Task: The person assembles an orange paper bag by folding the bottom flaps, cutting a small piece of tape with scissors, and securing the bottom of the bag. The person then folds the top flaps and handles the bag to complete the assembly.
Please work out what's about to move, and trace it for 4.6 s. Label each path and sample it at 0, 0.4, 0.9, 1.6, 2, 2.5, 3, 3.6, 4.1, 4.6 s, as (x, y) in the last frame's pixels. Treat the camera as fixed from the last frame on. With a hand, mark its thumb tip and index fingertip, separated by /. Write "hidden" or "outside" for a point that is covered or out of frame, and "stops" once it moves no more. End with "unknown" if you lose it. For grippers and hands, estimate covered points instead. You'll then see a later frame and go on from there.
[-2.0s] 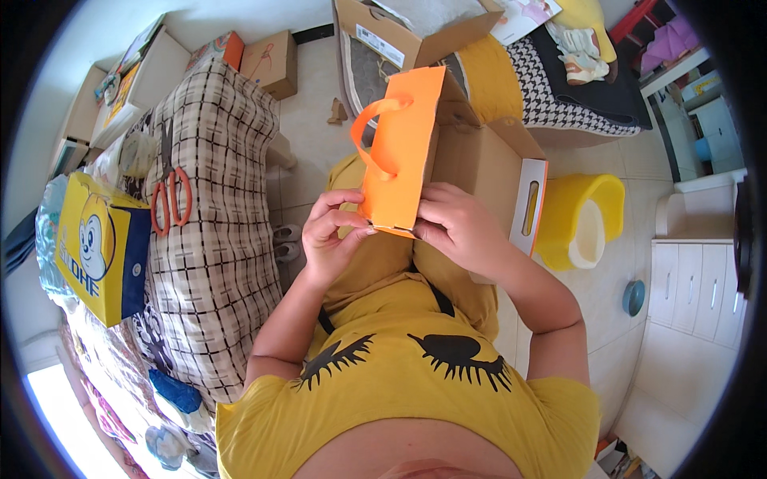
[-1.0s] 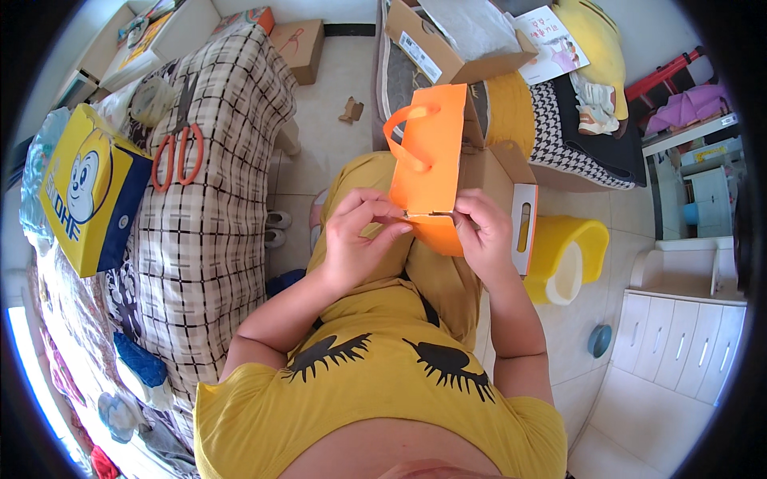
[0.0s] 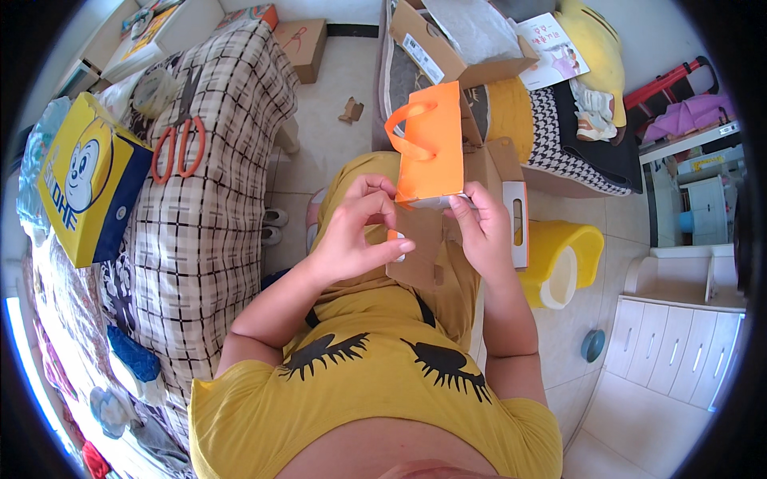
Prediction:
orange cardboard box with ribbon handle: (453, 172) (450, 173) (463, 186) (472, 197) (472, 198) (471, 197) (473, 197) stops
left hand: (406, 245)/(395, 225) (376, 232)/(387, 188) (400, 251)/(411, 210) (403, 278)/(422, 243) (386, 285)/(417, 251) (388, 275)/(404, 251) (389, 266)/(404, 253) (396, 259)/(406, 253) stops
right hand: (453, 196)/(449, 198) (439, 219)/(428, 213) (436, 244)/(425, 241) (451, 248)/(435, 239) (447, 247)/(430, 239) (443, 243)/(426, 234) (445, 241)/(429, 229) (452, 239)/(434, 235) (449, 240)/(435, 243) (446, 240)/(433, 242)

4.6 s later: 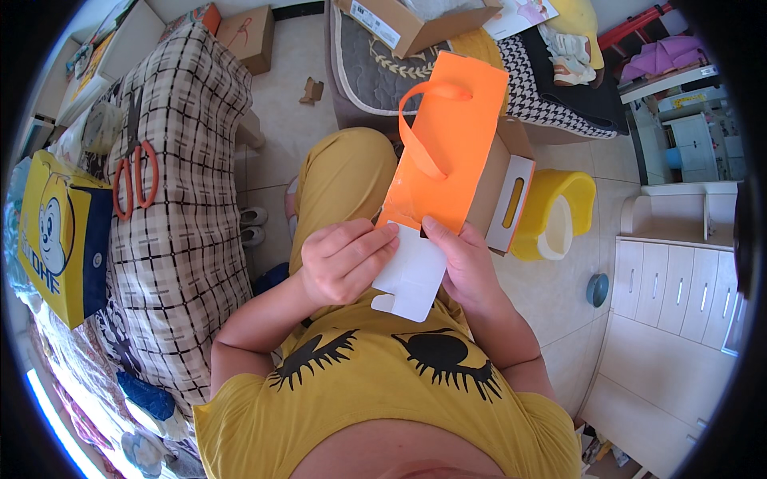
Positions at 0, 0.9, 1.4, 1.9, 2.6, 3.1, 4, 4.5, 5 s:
left hand: (380, 251)/(388, 240) (383, 252)/(385, 251) (380, 256)/(384, 252) (384, 255)/(389, 251) (381, 256)/(389, 249) (381, 253)/(386, 247) (396, 253)/(411, 223) (396, 249)/(406, 213) (395, 244)/(399, 201)
right hand: (430, 216)/(415, 221) (432, 219)/(420, 210) (437, 211)/(421, 203) (444, 203)/(426, 190) (444, 200)/(425, 188) (432, 216)/(422, 199) (433, 215)/(426, 202) (421, 218)/(420, 203) (422, 221)/(420, 204)

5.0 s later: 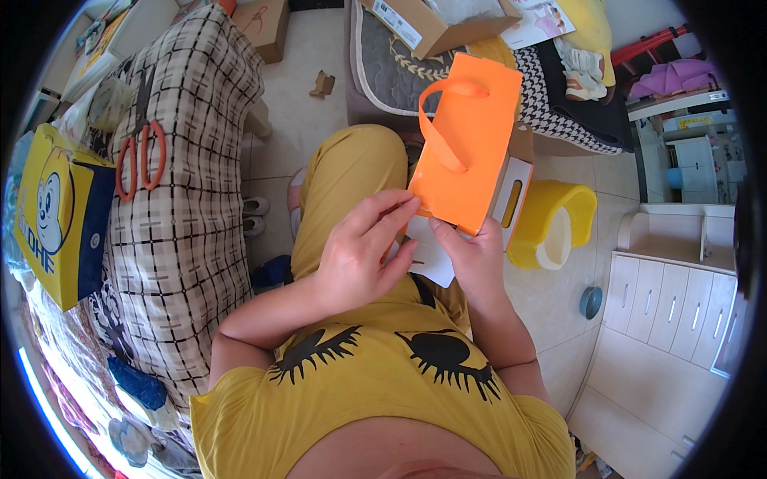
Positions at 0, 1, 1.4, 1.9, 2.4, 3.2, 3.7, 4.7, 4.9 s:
orange cardboard box with ribbon handle: (471, 159) (474, 154) (475, 154) (480, 168) (452, 187) (425, 191) (432, 184) stops
roll of clear tape: (110, 103) (110, 103) (110, 103) (110, 103) (103, 97) (421, 91) (453, 187) (456, 246) (455, 245)
left hand: (405, 244)/(414, 201) (409, 236)/(424, 208) (418, 249)/(427, 210) (280, 140)/(266, 111) (120, 87)/(121, 90) (361, 157)/(385, 139) (374, 215)/(400, 212) (432, 214)/(433, 198) (437, 207)/(431, 196)
right hand: (434, 222)/(433, 205) (433, 213)/(431, 198) (454, 209)/(445, 193) (480, 212)/(473, 200) (427, 236)/(421, 231) (350, 243)/(382, 177) (499, 192)/(505, 128) (468, 211)/(436, 173) (464, 211)/(432, 175)

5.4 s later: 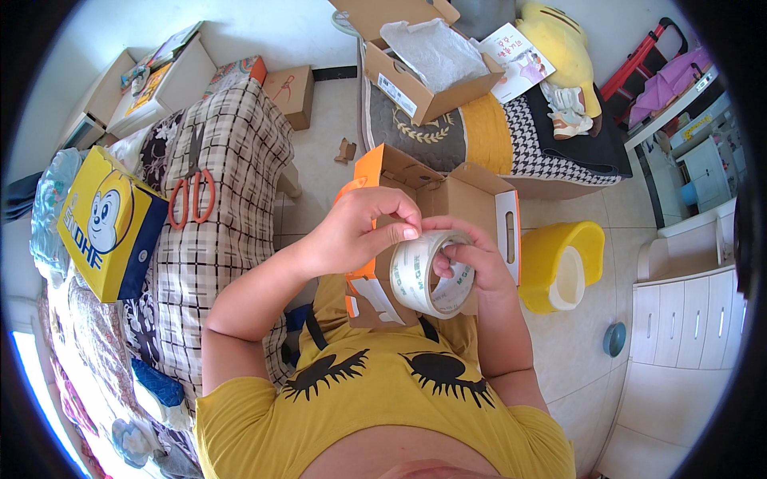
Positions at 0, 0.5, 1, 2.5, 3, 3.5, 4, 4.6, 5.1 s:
roll of clear tape: (433, 273) (430, 271) (421, 231) (415, 198) (411, 199) (421, 201) (431, 205) (417, 213) (413, 214)
orange-handled scissors: (194, 176) (194, 176) (194, 176) (194, 176) (194, 176) (194, 172) (309, 212) (331, 204) (334, 205)
left hand: (416, 232)/(413, 228) (409, 237)/(408, 233) (405, 212)/(399, 205) (402, 229)/(416, 196) (343, 227)/(331, 178) (198, 190)/(184, 185) (279, 233)/(288, 197) (297, 224)/(304, 178) (297, 215)/(305, 178)
right hand: (445, 252)/(419, 224) (442, 246)/(420, 212) (407, 262)/(436, 209) (424, 210)/(413, 194) (439, 201)/(434, 200) (435, 212)/(429, 213) (448, 222)/(440, 228) (417, 239)/(417, 244) (413, 240)/(413, 245)

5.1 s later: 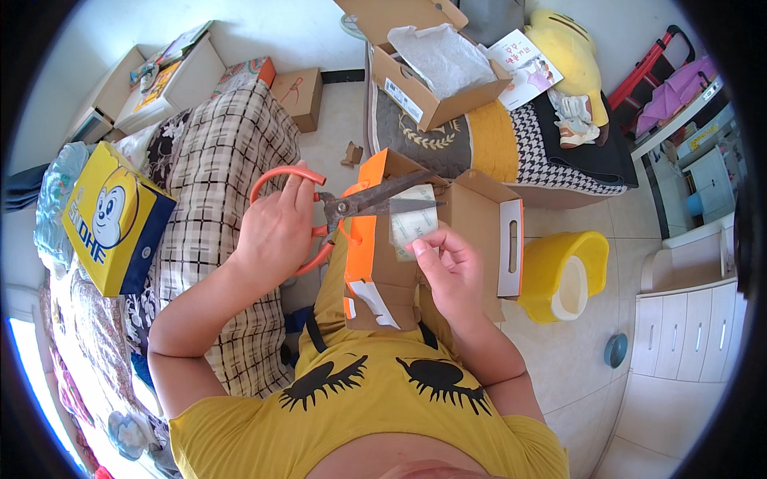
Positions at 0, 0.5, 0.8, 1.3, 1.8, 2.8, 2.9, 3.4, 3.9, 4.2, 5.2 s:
roll of clear tape: (413, 222) (413, 223) (417, 224) (416, 220) (405, 231) (419, 219) (429, 216) stops
orange-handled scissors: (337, 210) (339, 216) (259, 139) (231, 160) (383, 212) (332, 194) (310, 206) (323, 220) (344, 216) (343, 216) (304, 186)
left hand: (300, 218)/(308, 181) (306, 230)/(306, 204) (248, 158)/(243, 144) (236, 175)/(228, 175) (374, 230)/(365, 212) (342, 221)/(326, 205) (293, 216)/(287, 202) (286, 232)/(295, 206) (311, 224)/(316, 198) (310, 220)/(312, 202) (282, 213)/(293, 175)
right hand: (414, 247)/(413, 252) (414, 245)/(412, 249) (418, 248)/(415, 246) (413, 254)/(413, 217) (405, 261)/(404, 221) (426, 249)/(423, 219) (436, 245)/(433, 215) (439, 240)/(436, 211) (423, 245)/(427, 224) (424, 243)/(423, 221) (429, 240)/(442, 190)

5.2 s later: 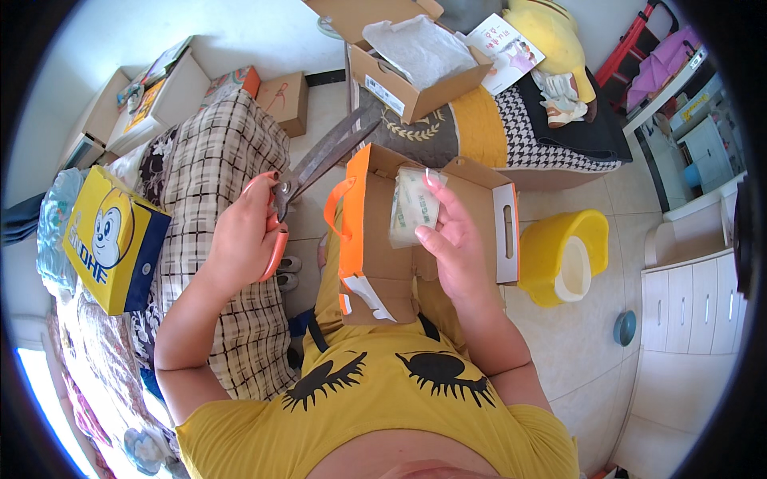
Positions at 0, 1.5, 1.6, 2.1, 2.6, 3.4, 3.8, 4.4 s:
roll of clear tape: (415, 207) (408, 193) (407, 193) (405, 193) (407, 193) (401, 191) stops
orange-handled scissors: (289, 189) (276, 201) (280, 196) (286, 206) (296, 206) (342, 180) (337, 170) (344, 170)
left hand: (271, 217)/(278, 180) (263, 223)/(268, 187) (269, 226)/(275, 191) (248, 217)/(257, 189) (255, 212)/(263, 188) (384, 214)/(364, 199) (380, 206)/(360, 196) (386, 198)/(367, 186)
right hand: (416, 231)/(426, 180) (428, 204)/(399, 190) (427, 205)/(399, 189) (431, 203)/(401, 191) (430, 202)/(400, 188) (406, 214)/(393, 187) (407, 214)/(396, 183) (407, 215)/(397, 181)

